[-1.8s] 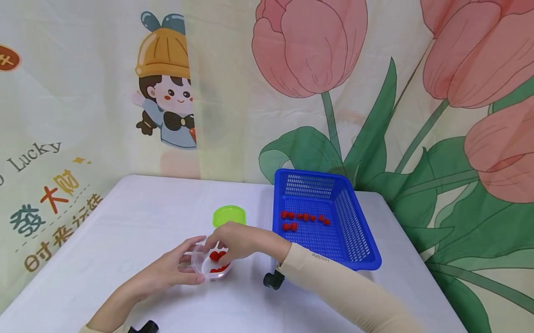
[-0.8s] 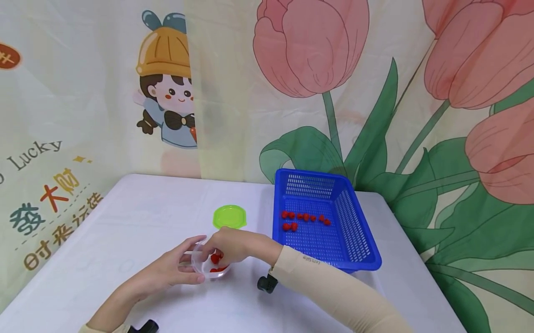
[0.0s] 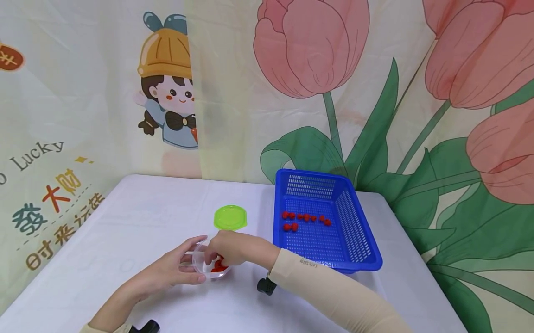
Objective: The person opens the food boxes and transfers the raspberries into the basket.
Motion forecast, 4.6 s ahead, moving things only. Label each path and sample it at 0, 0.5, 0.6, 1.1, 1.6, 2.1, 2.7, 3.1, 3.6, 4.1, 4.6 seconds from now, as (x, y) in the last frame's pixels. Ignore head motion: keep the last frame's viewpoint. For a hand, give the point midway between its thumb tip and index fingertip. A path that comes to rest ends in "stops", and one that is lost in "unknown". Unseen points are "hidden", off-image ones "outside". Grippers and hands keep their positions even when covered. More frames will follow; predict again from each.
red raspberry: (218, 263) (218, 263) (217, 263) (222, 254) (257, 226) (295, 210) (305, 217) (303, 223) (302, 225) stops
right hand: (202, 264) (204, 264) (204, 264) (209, 254) (242, 227) (280, 211) (290, 216) (290, 222) (288, 224) (287, 225) (284, 216)

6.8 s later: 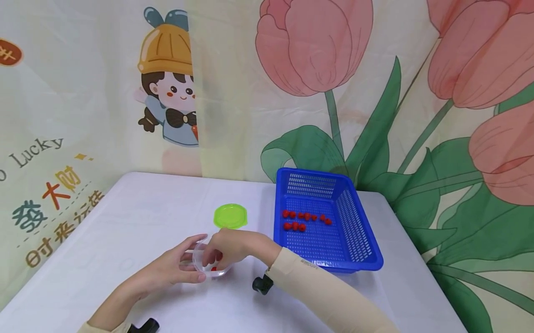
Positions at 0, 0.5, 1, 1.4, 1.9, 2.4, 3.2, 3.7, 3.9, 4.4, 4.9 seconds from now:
red raspberry: (219, 267) (215, 267) (214, 266) (212, 267) (212, 263) (229, 240) (298, 205) (308, 215) (310, 219) (310, 225) (310, 227)
right hand: (199, 266) (201, 268) (201, 270) (199, 268) (199, 262) (217, 241) (282, 208) (294, 214) (295, 217) (296, 223) (295, 225)

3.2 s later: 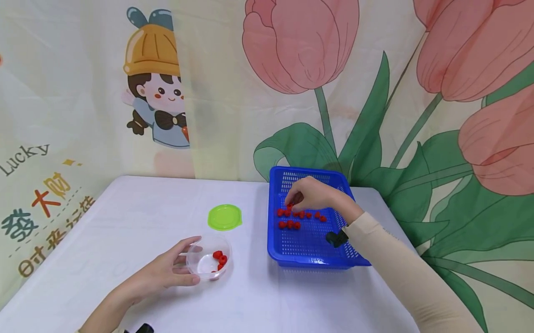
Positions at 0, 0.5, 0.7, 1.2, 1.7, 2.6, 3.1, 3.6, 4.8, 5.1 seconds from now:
red raspberry: (290, 204) (301, 214) (303, 218) (304, 223) stops
right hand: (275, 208) (287, 212) (289, 216) (290, 222) (289, 223) (275, 209) (229, 224) (203, 247) (198, 266) (199, 268)

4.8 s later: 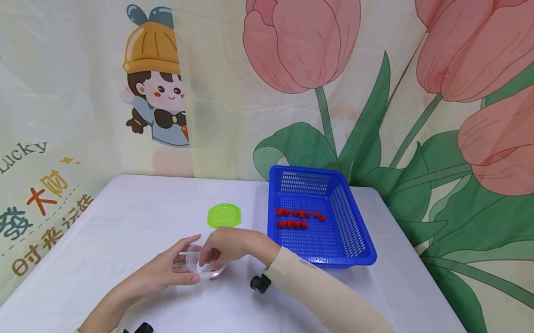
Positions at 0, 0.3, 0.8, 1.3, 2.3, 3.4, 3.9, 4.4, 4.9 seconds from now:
red raspberry: hidden hidden hidden (212, 264) (239, 236) (308, 214) (312, 222) (311, 224) (311, 226)
right hand: (197, 265) (198, 268) (199, 270) (199, 270) (225, 236) (293, 214) (298, 220) (297, 223) (296, 218)

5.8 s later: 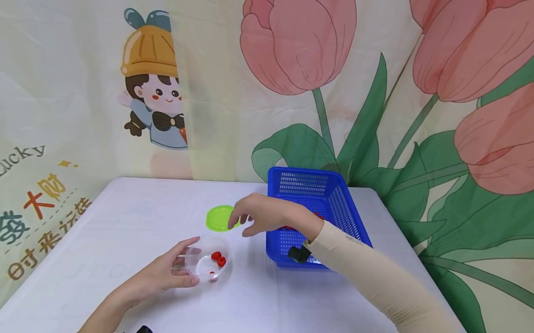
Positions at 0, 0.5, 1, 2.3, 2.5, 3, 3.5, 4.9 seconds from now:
red raspberry: (221, 261) (221, 261) (221, 261) (216, 268) (216, 268) (215, 269) (214, 267) (308, 206)
right hand: (224, 232) (198, 253) (201, 261) (201, 269) (201, 270) (202, 270) (202, 268) (293, 208)

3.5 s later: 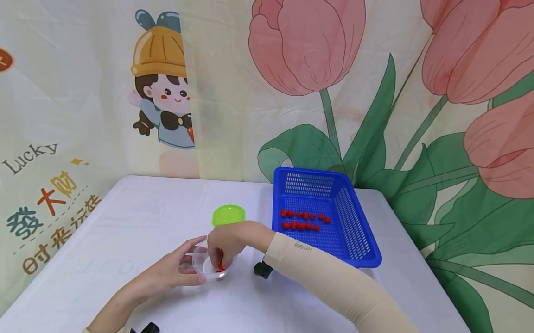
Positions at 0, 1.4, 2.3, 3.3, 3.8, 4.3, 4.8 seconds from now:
red raspberry: (220, 265) (314, 206) (323, 224) stops
right hand: (209, 267) (299, 208) (309, 223) (304, 217) (264, 210) (211, 241) (202, 264)

